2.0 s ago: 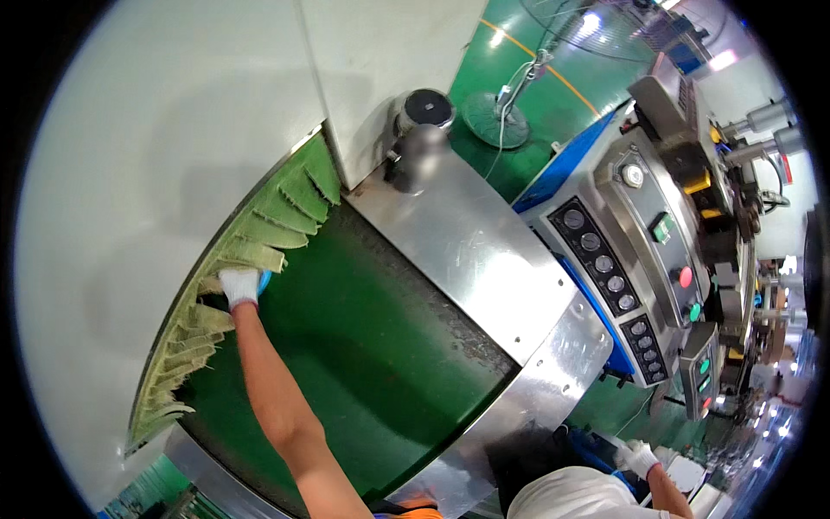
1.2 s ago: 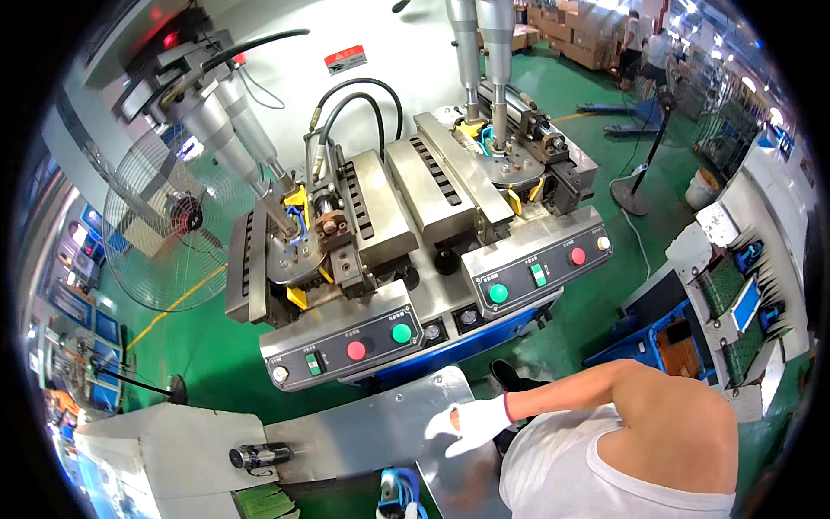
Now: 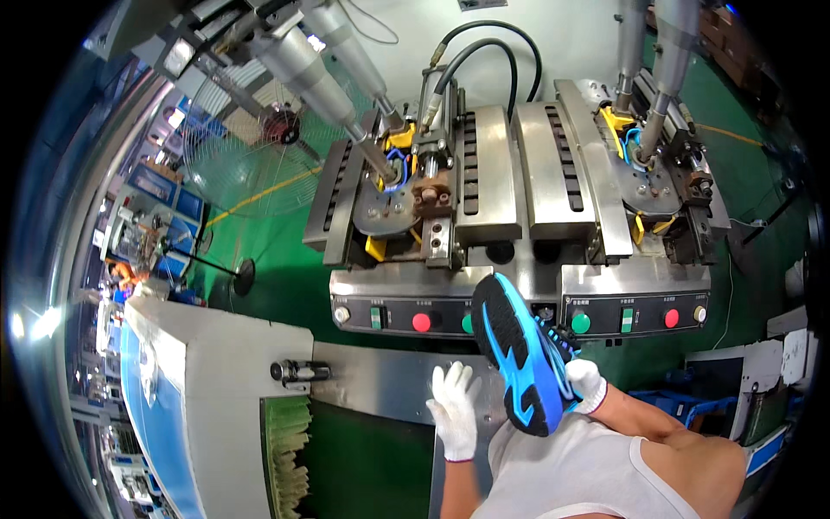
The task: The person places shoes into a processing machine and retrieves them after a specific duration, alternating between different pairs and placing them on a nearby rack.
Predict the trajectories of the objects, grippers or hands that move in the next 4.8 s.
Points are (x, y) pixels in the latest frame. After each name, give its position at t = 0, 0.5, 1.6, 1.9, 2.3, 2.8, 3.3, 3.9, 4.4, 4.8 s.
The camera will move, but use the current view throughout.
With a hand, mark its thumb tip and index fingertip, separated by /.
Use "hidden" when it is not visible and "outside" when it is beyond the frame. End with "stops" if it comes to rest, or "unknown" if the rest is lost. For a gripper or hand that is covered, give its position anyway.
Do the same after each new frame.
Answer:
black and blue sneaker: (521, 353) (551, 331) (576, 254) (502, 227) (402, 196) (423, 175) (439, 178) (371, 249) stops
black, purple and orange sneaker: (394, 169) (394, 169) (413, 188) (390, 196) (398, 416) (440, 460) (435, 463) (435, 453) (447, 465) (433, 458)
left hand: (428, 400)/(441, 367) (443, 369)/(438, 349) (419, 186)/(401, 168) (389, 214)/(363, 194) (406, 428)/(383, 424) (456, 470)/(435, 478) (459, 469)/(437, 480) (457, 454)/(436, 461) (464, 496)/(439, 493) (455, 460)/(436, 458)
right hand: (565, 374)/(522, 356) (563, 370)/(519, 341) (598, 355)/(585, 313) (544, 298)/(539, 268) (409, 189)/(408, 186) (432, 182)/(436, 185) (422, 170)/(431, 165) (492, 319)/(463, 287) (509, 409)/(501, 375) (536, 404)/(533, 377)

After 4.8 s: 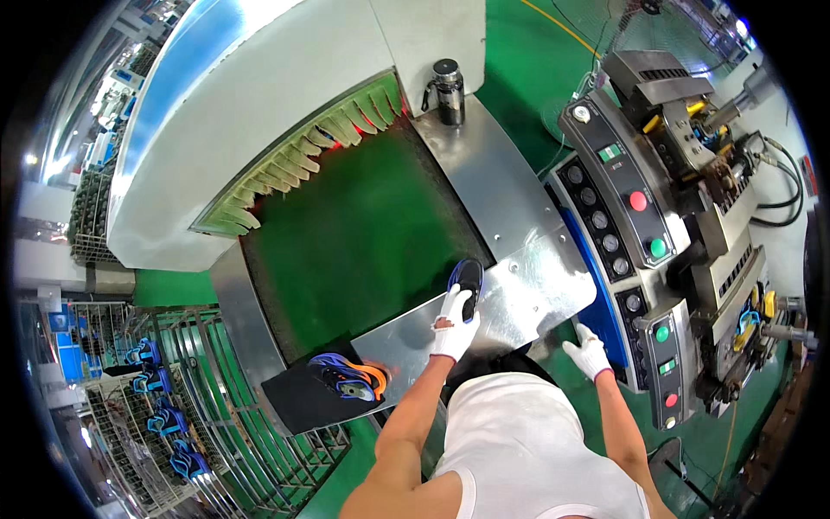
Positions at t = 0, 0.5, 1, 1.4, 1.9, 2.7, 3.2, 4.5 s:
black, purple and orange sneaker: (464, 291) (423, 335) stops
black and blue sneaker: (748, 323) (748, 323) (748, 323) (748, 323) (748, 323) (748, 323) (735, 308) (534, 270)
black and blue sneaker: hidden hidden hidden hidden (359, 263) (670, 426) (671, 441) (749, 323)
left hand: (475, 314)/(467, 295) (406, 311)/(397, 296) (263, 204)/(257, 207) (263, 205)/(257, 206) (355, 259)/(351, 252) (735, 342)/(741, 324) (731, 306)/(733, 288) (547, 299)/(520, 271)
right hand: (565, 347)/(580, 327) (601, 389)/(614, 380) (611, 423)/(620, 422) (592, 404)/(597, 401) (509, 343)/(523, 328) (662, 437)/(662, 431) (659, 455)/(662, 453) (647, 329)/(675, 306)

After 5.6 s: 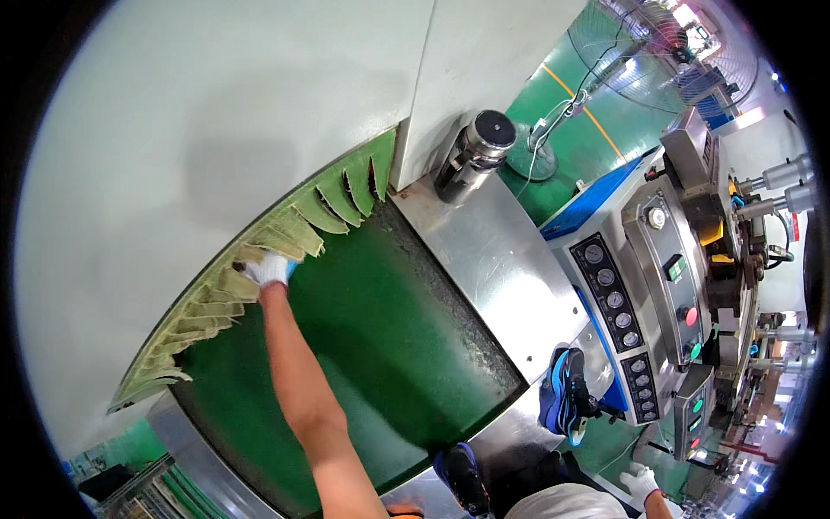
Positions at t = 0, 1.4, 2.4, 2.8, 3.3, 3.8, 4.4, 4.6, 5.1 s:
black and blue sneaker: hidden (791, 287) (791, 287) (751, 236) hidden (610, 389) (560, 426) (546, 442) (538, 435)
black and blue sneaker: (288, 269) (720, 407) (732, 385) (730, 400) (753, 328) (695, 221) (691, 208) (732, 241) (732, 241)
left hand: (288, 243)/(261, 240) (678, 367)/(689, 336) (716, 256)/(721, 237) (693, 217)/(694, 183) (729, 246)/(730, 198) (525, 420)/(495, 406) (524, 430)/(484, 429) (523, 431)/(489, 427) (527, 431)/(497, 414)
right hand: (620, 481)/(631, 470) (705, 432)/(703, 413) (719, 414)/(716, 390) (726, 429)/(715, 401) (742, 345)/(736, 331) (680, 203)/(678, 207) (690, 183)/(688, 188) (714, 258)/(731, 234) (558, 414)/(577, 384)

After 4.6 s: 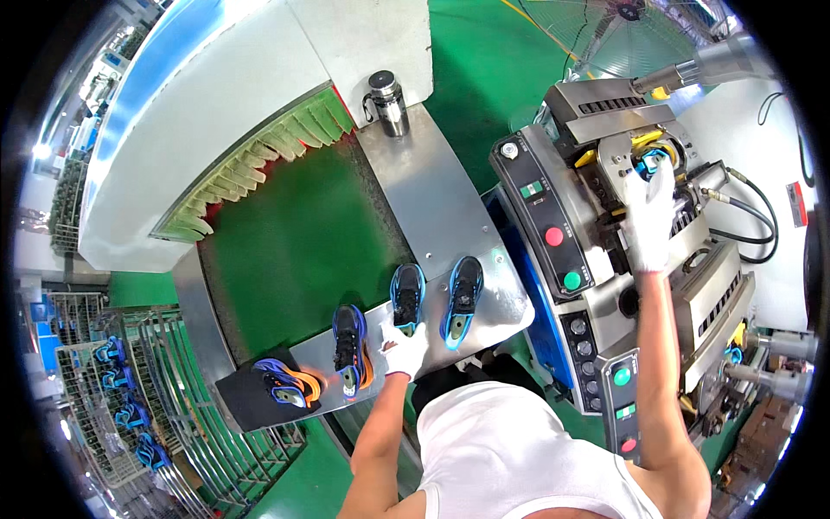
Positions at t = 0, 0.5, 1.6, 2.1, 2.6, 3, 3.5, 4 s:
black and blue sneaker: (407, 298) (407, 295) outside outside hidden hidden hidden hidden
black and blue sneaker: (462, 301) (469, 292) outside outside outside stops
left hand: (428, 324)/(401, 310) (437, 332)/(412, 301) outside outside (361, 273)/(361, 274) (306, 280)/(305, 269) (233, 179)/(226, 179) (245, 203)/(237, 200)
right hand: (636, 184)/(669, 167) (464, 321)/(498, 308) outside outside (523, 447)/(536, 435) (492, 392)/(508, 375) (534, 415)/(539, 414) (494, 384)/(507, 376)

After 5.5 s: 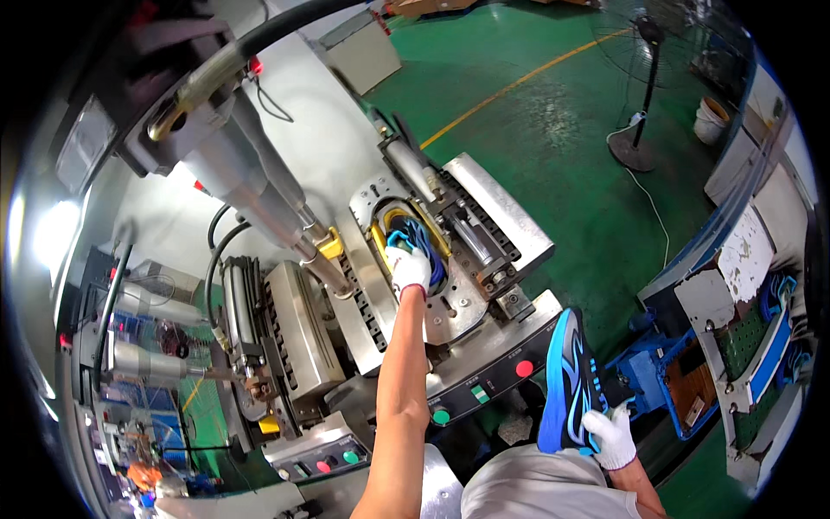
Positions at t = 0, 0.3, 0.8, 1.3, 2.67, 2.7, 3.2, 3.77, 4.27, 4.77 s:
black and blue sneaker: (415, 249) (410, 316) (418, 501) (420, 486) (412, 475) (412, 476) (414, 474) (405, 495) stops
black and blue sneaker: (251, 357) (251, 357) (251, 357) (251, 357) (251, 357) (251, 357) (251, 357) (251, 357) (251, 357) (276, 354)
black and blue sneaker: (577, 384) (500, 319) (424, 218) (387, 237) stops
black and blue sneaker: hidden hidden hidden hidden hidden hidden outside outside (401, 481) (403, 419)
left hand: (408, 251)/(391, 250) (388, 354)/(379, 339) (432, 518)/(418, 518) (436, 495)/(431, 497) outside outside outside outside (271, 418)/(254, 405) (276, 351)/(256, 353)
right hand: (584, 419)/(583, 400) (519, 331)/(523, 314) (415, 234)/(421, 229) (451, 380)/(419, 354) (424, 486)/(410, 471) (425, 486)/(410, 471) (423, 485)/(429, 470) outside (418, 485)/(409, 469) (422, 454)/(410, 404)

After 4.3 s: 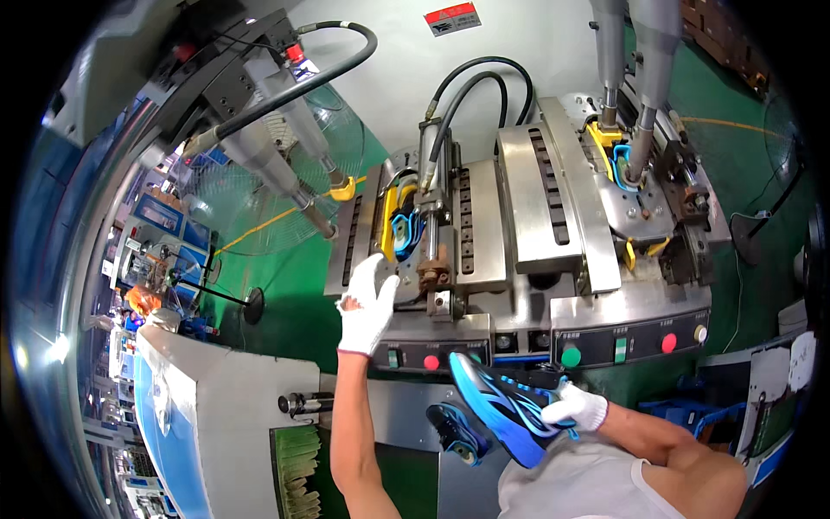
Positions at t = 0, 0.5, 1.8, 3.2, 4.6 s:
black and blue sneaker: (458, 432) (458, 432) (458, 432) (568, 462) hidden
black and blue sneaker: (407, 231) (405, 221) (440, 471) (532, 444) hidden
black and blue sneaker: (512, 407) (572, 336) (416, 223) hidden hidden
left hand: (396, 279)/(380, 256) (407, 219)/(379, 213) (469, 477)/(448, 488) (539, 466)/(525, 443) (472, 470)/(467, 469)
right hand: (538, 416)/(522, 398) (592, 375)/(579, 325) (389, 218)/(402, 219) (572, 464)/(581, 470) (641, 448)/(643, 434)

